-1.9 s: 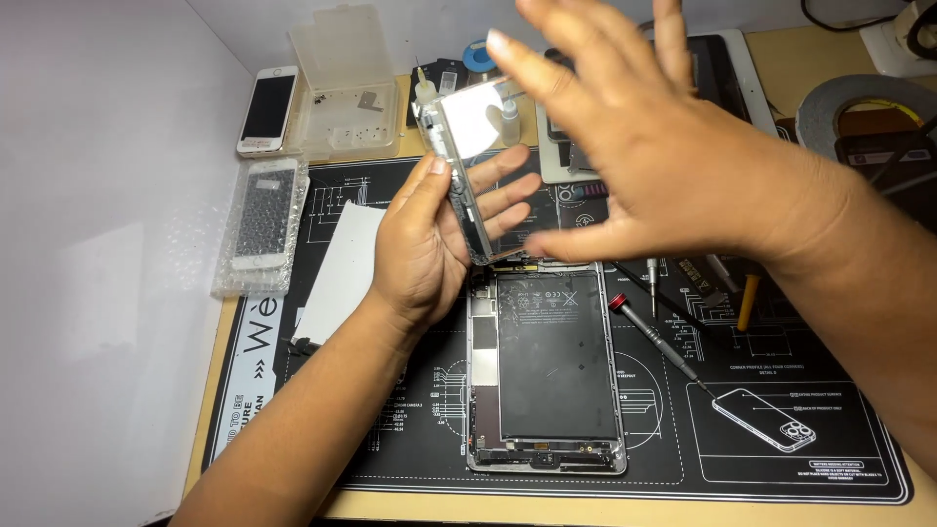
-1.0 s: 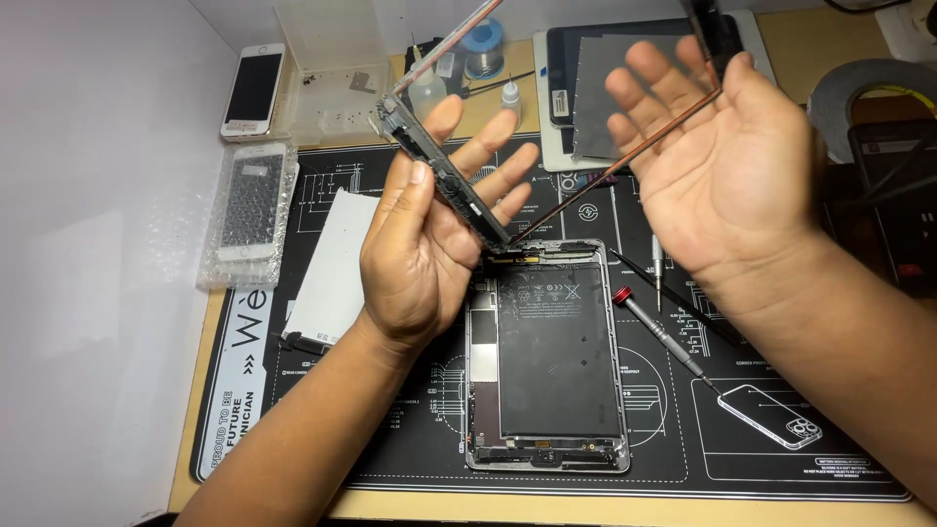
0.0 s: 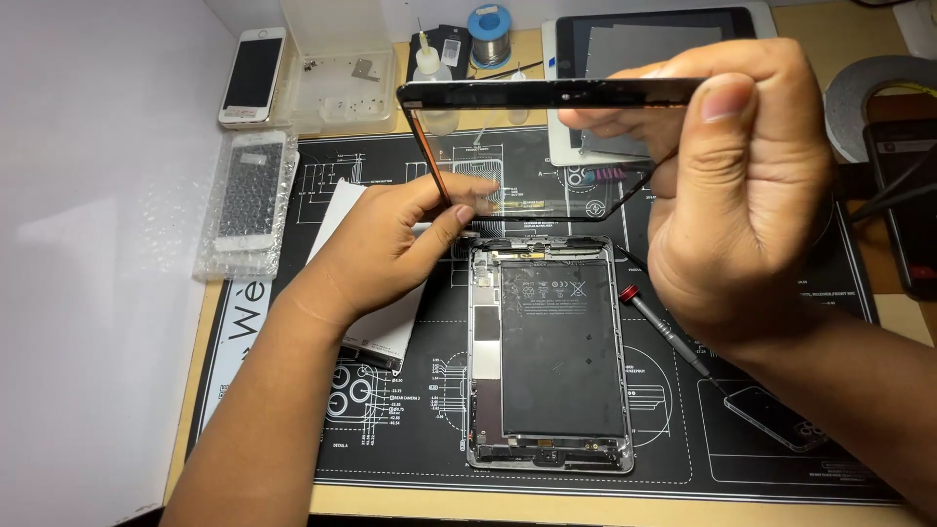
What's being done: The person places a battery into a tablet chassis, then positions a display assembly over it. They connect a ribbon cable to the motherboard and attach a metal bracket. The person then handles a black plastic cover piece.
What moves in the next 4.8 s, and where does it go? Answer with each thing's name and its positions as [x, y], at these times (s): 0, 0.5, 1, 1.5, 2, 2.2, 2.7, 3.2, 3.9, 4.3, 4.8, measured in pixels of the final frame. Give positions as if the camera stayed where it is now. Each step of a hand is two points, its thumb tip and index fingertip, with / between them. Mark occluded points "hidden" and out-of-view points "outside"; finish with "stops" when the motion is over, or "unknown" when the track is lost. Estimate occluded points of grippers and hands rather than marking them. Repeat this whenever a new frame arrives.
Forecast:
black-framed glass touchscreen panel: [539, 158] [536, 182] [541, 184] [560, 170] [560, 161] stops
left hand: [464, 212]/[493, 189] [468, 242]/[502, 216] [479, 243]/[502, 227] stops
right hand: [727, 81]/[667, 81] [694, 106]/[643, 103] [686, 102]/[632, 97] [720, 129]/[698, 25] [532, 284]/[498, 256] [524, 293]/[489, 263] [528, 296]/[489, 260] [530, 294]/[492, 259] [533, 298]/[490, 269] [513, 298]/[489, 269] [522, 290]/[494, 271]

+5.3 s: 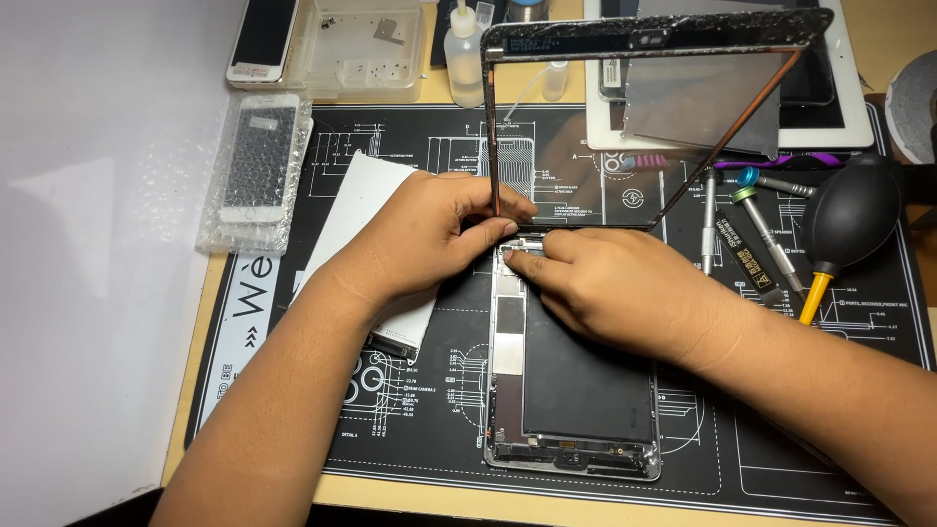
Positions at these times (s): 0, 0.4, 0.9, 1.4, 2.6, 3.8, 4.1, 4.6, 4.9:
black-framed glass touchscreen panel: [611, 135] [614, 135] [617, 128] [608, 116] [618, 132] [612, 126] [610, 123] [605, 113] [601, 110]

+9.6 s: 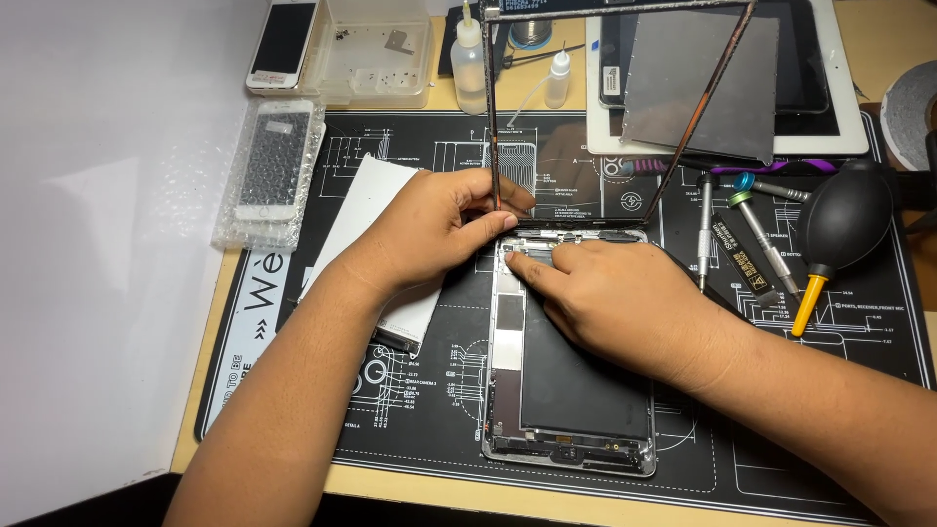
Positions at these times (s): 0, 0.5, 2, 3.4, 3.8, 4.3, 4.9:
black-framed glass touchscreen panel: [594, 110] [595, 112] [605, 120] [606, 130] stops
left hand: [514, 219]/[531, 204] [513, 216]/[529, 202] [514, 221]/[535, 202] [364, 39]/[363, 47] [405, 39]/[380, 47] [395, 39]/[374, 50] [388, 57]/[354, 49]
right hand: [553, 291]/[522, 261] [551, 286]/[517, 254] [742, 138]/[679, 111] [722, 140]/[675, 144] stops

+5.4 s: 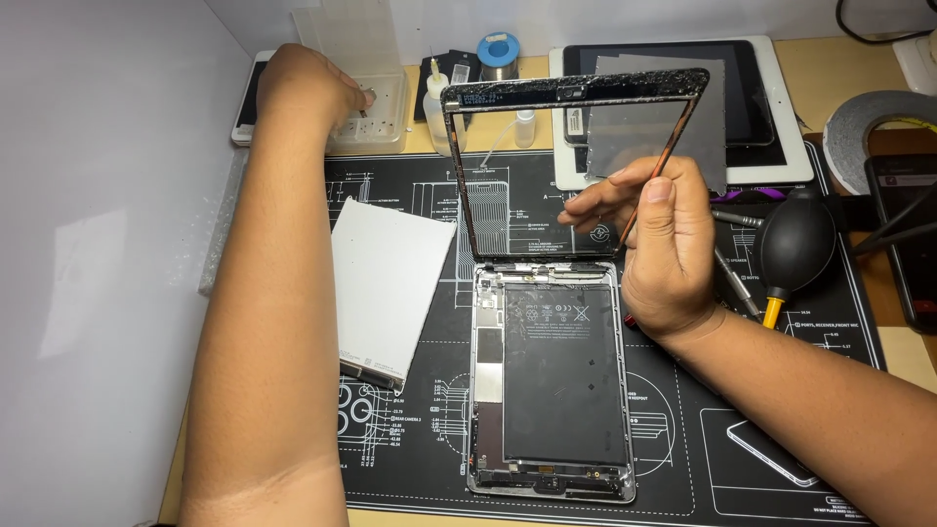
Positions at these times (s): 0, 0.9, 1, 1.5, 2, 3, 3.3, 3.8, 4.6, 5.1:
small L-shaped metal bracket: [367, 100] [363, 97] [364, 98] [355, 99] [346, 100] [358, 98] [351, 75] [392, 189] [485, 302] [481, 315]
left hand: [378, 102]/[354, 97] [367, 107]/[355, 98] [370, 108]/[355, 100] [353, 102]/[349, 106] [333, 92]/[326, 84] [363, 94]/[335, 95] [354, 65]/[330, 95] [391, 185]/[396, 188] [473, 301]/[471, 316] [447, 314]/[463, 319]

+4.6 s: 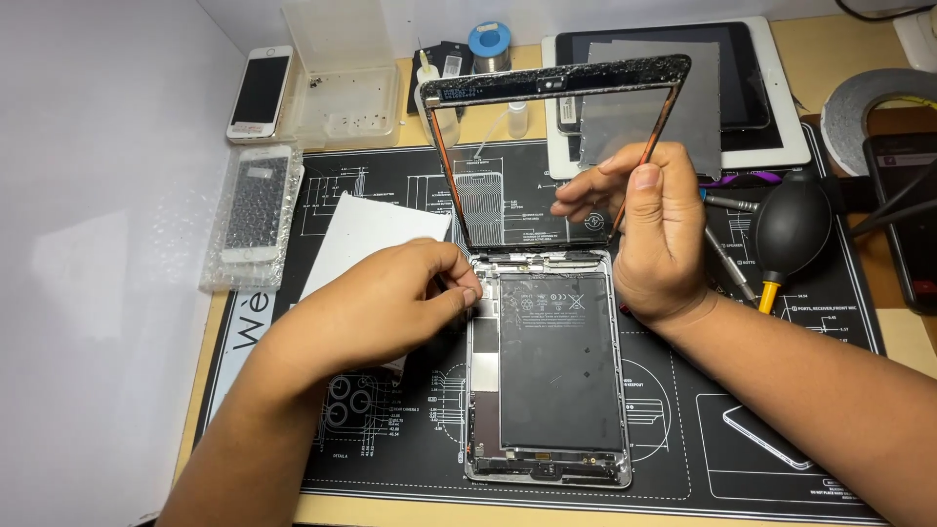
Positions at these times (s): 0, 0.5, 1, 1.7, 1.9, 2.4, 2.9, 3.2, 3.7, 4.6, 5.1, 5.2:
left hand: [470, 292]/[468, 308] [444, 306]/[460, 311] [466, 303]/[467, 286] [482, 292]/[476, 292] [482, 292]/[472, 283] [485, 292]/[460, 283] [490, 290]/[464, 285] [488, 284]/[473, 290] [475, 307]/[480, 292] [472, 307]/[480, 290] [479, 304]/[475, 289] [476, 305]/[458, 289]

